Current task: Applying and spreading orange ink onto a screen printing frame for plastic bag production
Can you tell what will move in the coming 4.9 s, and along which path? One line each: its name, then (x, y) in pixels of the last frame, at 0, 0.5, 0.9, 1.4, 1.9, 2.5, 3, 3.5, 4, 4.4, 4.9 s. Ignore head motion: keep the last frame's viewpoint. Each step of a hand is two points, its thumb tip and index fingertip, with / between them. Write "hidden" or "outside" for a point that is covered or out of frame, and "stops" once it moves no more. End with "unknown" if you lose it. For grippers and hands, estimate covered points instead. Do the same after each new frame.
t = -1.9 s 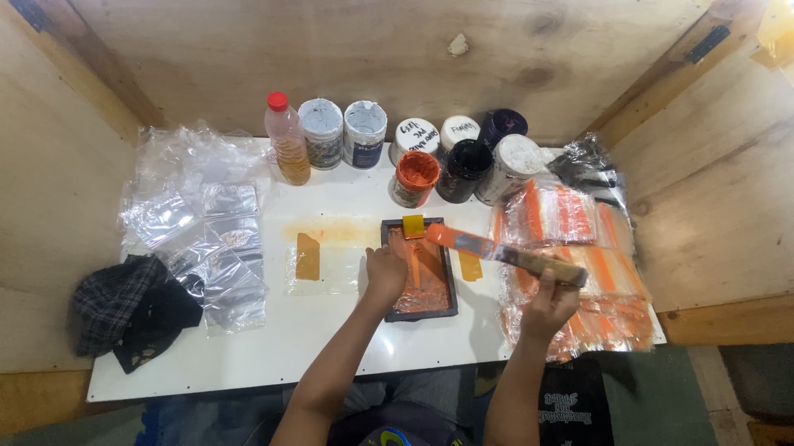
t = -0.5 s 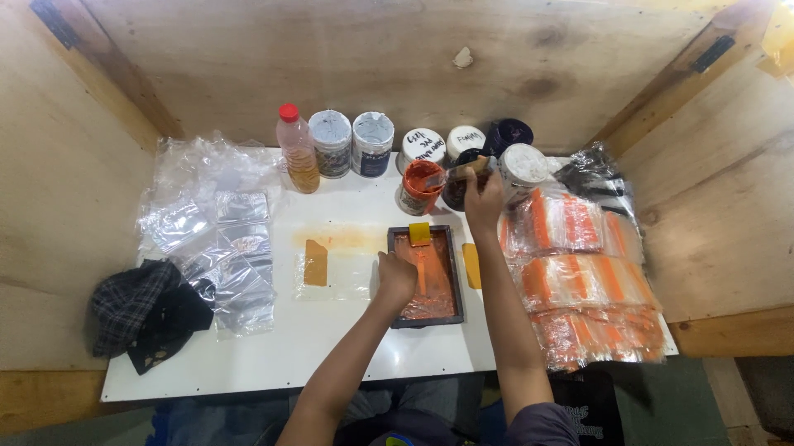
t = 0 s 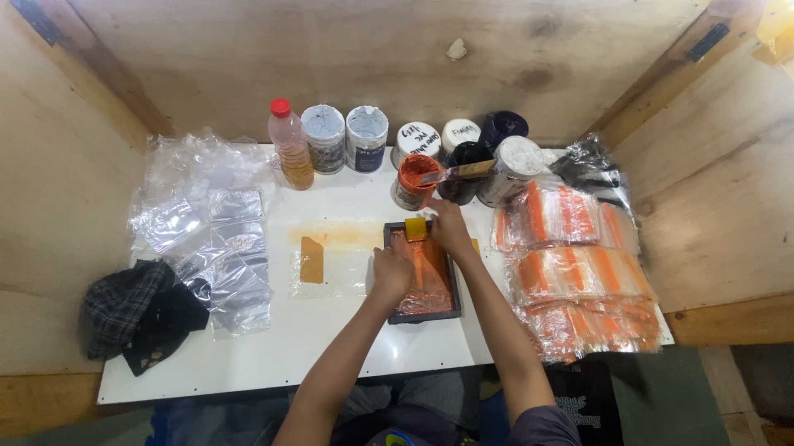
small yellow squeegee: (416, 228) (412, 231) (413, 242) (417, 280) (425, 264) (411, 238) (416, 282) (412, 246) (411, 249) (420, 288) (431, 243)
left hand: (397, 281)/(400, 277) (398, 278)/(400, 273) (392, 278)/(397, 274) (390, 285)/(396, 275) (388, 280)/(394, 274) (388, 279)/(393, 270) (386, 284)/(393, 273) (389, 273)/(389, 271) (393, 272)/(393, 265) stops
right hand: (430, 215)/(422, 202) (417, 230)/(413, 221) (425, 249)/(416, 244) (426, 294)/(418, 278) (435, 269)/(427, 264) (425, 244)/(413, 238) (430, 303)/(416, 280) (421, 251)/(412, 242) (424, 257)/(412, 248) (426, 299)/(421, 286) (440, 250)/(434, 241)

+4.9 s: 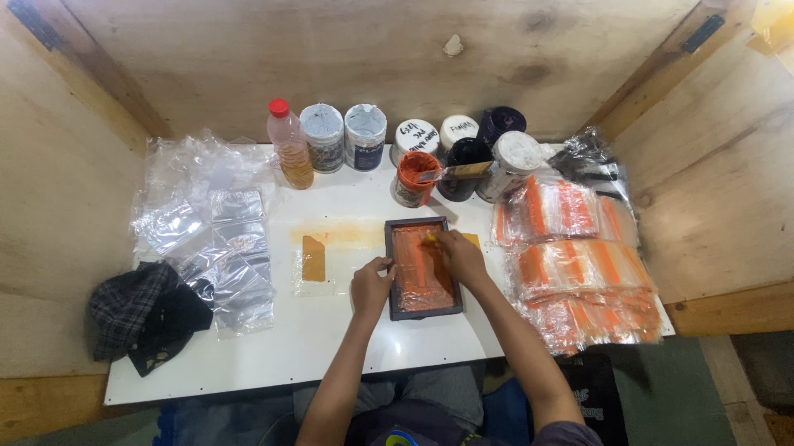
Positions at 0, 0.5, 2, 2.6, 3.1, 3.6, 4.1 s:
small yellow squeegee: (431, 239) (422, 241) (413, 252) (415, 272) (400, 234) (410, 270) (419, 251)
right hand: (440, 246)/(434, 237) (429, 250)/(423, 239) (421, 264)/(412, 250) (426, 278)/(414, 272) (413, 235)/(401, 231) (425, 280)/(410, 271) (427, 261)/(420, 250)

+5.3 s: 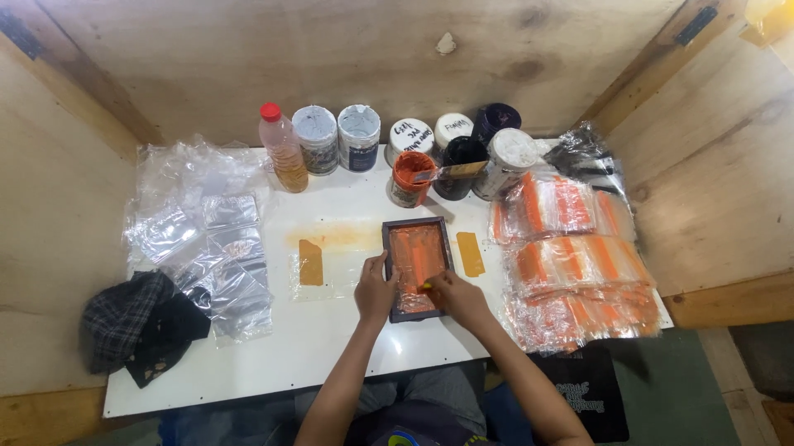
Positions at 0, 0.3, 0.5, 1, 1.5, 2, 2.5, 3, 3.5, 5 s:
small yellow squeegee: (426, 286) (421, 240) (419, 237) (426, 273) (426, 256) (408, 233) (415, 274) (424, 260) (418, 246) (413, 261)
right hand: (434, 295)/(426, 284) (427, 250)/(425, 240) (426, 246)/(420, 234) (431, 281)/(425, 270) (434, 265)/(428, 256) (423, 238)/(409, 231) (427, 288)/(416, 274) (437, 270)/(426, 260) (429, 260)/(419, 244) (425, 273)/(411, 260)

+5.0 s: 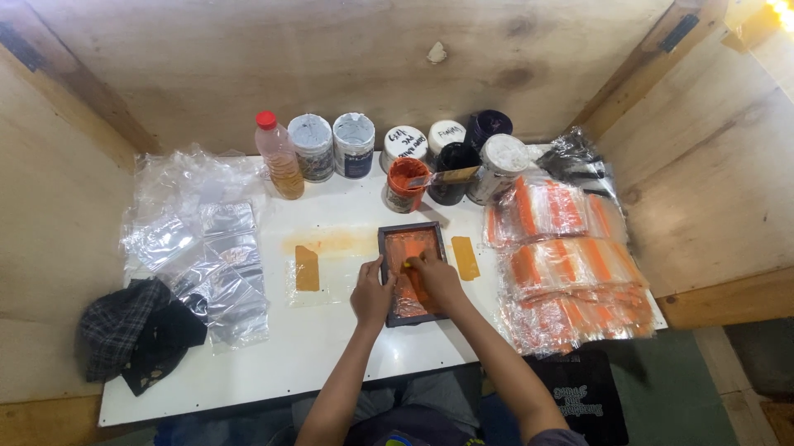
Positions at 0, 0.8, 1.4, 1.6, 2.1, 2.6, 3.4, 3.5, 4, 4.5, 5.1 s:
small yellow squeegee: (408, 264) (399, 238) (411, 288) (416, 281) (410, 241) (418, 280) (408, 236) (407, 239) (411, 275) (422, 269) (418, 248)
right hand: (421, 276)/(407, 263) (412, 239)/(403, 236) (428, 297)/(413, 286) (425, 298)/(414, 282) (425, 249)/(412, 239) (428, 296)/(420, 279) (413, 240)/(409, 235) (416, 239)/(409, 233) (424, 287)/(411, 275) (427, 278)/(424, 269) (424, 256)/(419, 247)

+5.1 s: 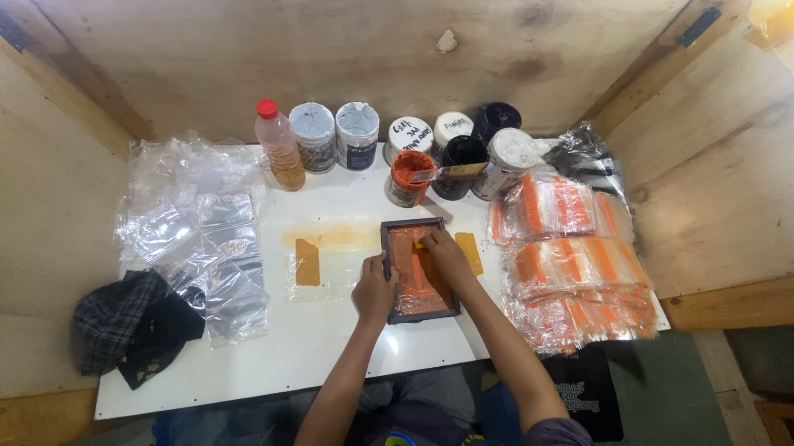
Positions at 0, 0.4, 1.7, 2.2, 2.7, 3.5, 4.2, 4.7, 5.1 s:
small yellow squeegee: (421, 244) (425, 283) (419, 286) (413, 253) (408, 252) (421, 242) (416, 242) (418, 255) (419, 279)
left hand: (391, 270)/(385, 256) (393, 270)/(385, 256) (391, 271)/(384, 257) (390, 268)/(385, 253) (385, 295)/(384, 265) (385, 280)/(382, 247) (388, 275)/(382, 251) (386, 280)/(382, 249) (385, 286)/(383, 250)
right hand: (426, 253)/(421, 243) (437, 293)/(427, 281) (434, 296)/(420, 284) (425, 261)/(416, 249) (419, 252)/(409, 251) (429, 252)/(421, 239) (419, 246)/(419, 240) (426, 266)/(421, 254) (430, 290)/(421, 278)

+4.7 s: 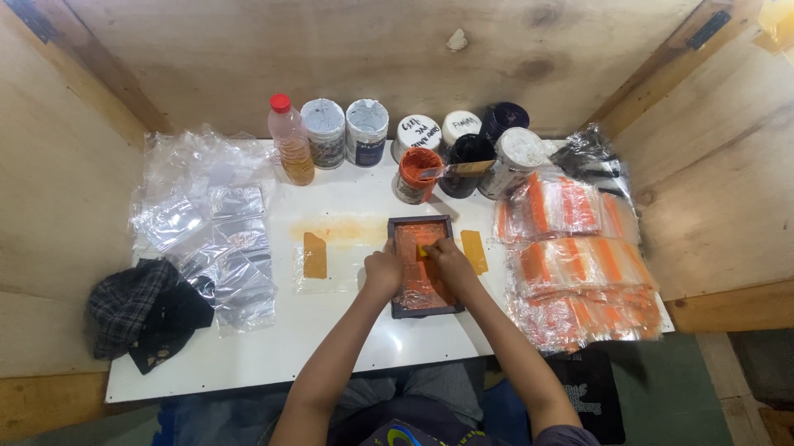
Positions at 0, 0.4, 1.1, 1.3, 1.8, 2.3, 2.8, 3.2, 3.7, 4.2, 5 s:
small yellow squeegee: (423, 250) (424, 274) (418, 246) (420, 261) (430, 294) (415, 236) (412, 262) (418, 289) (418, 236) (419, 263) (427, 244)
left hand: (391, 274)/(388, 244) (390, 280)/(389, 245) (394, 288)/(398, 266) (391, 287)/(395, 271) (397, 287)/(397, 262) (389, 281)/(391, 254) (397, 283)/(394, 255) (392, 287)/(391, 257) (393, 285)/(396, 260) (393, 279)/(394, 253) (399, 276)/(392, 247)
right hand: (430, 261)/(426, 250) (434, 285)/(425, 273) (422, 252)/(419, 247) (426, 277)/(421, 262) (435, 302)/(430, 292) (419, 237)/(416, 235) (413, 270)/(408, 263) (427, 298)/(419, 287) (426, 237)/(421, 235) (423, 275)/(419, 265) (436, 264)/(430, 245)

